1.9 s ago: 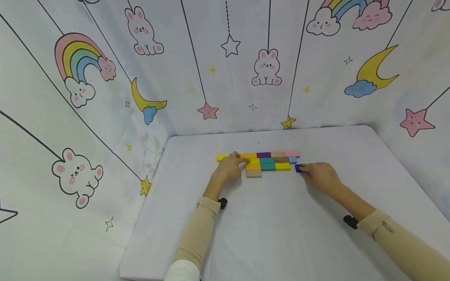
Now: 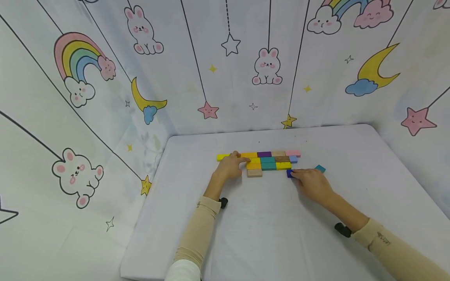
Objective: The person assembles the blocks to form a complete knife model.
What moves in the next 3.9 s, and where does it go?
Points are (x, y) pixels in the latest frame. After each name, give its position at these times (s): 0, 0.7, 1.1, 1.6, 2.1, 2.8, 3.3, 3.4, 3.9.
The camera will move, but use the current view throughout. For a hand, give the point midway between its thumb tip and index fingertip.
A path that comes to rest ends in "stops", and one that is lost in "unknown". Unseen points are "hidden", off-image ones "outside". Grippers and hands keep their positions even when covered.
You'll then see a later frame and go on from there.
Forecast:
dark blue wooden block: (292, 173) (285, 174) (282, 174) (276, 175) (273, 175) (269, 173) stops
right hand: (296, 178) (289, 179) (286, 180) (279, 181) (275, 181) (273, 180) stops

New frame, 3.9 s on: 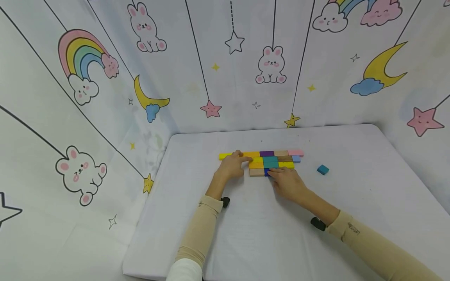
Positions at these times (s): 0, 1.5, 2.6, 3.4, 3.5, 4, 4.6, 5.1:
small teal wooden block: (323, 169) (323, 169) (323, 169) (323, 170) (322, 169) (320, 169) (314, 171) (309, 173)
right hand: (272, 179) (282, 174) (326, 165) (328, 167) (327, 169) (323, 172) (319, 173) (314, 174)

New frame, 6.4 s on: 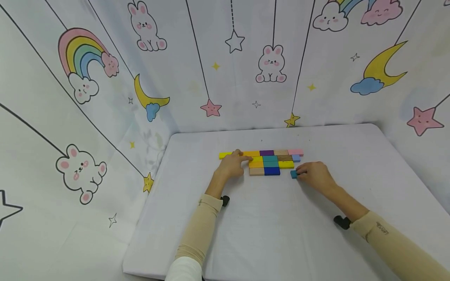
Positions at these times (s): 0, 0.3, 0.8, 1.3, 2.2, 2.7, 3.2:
small teal wooden block: (295, 174) (292, 174) (289, 173) (286, 172) stops
right hand: (300, 176) (297, 175) (293, 174) (291, 174) (288, 172) stops

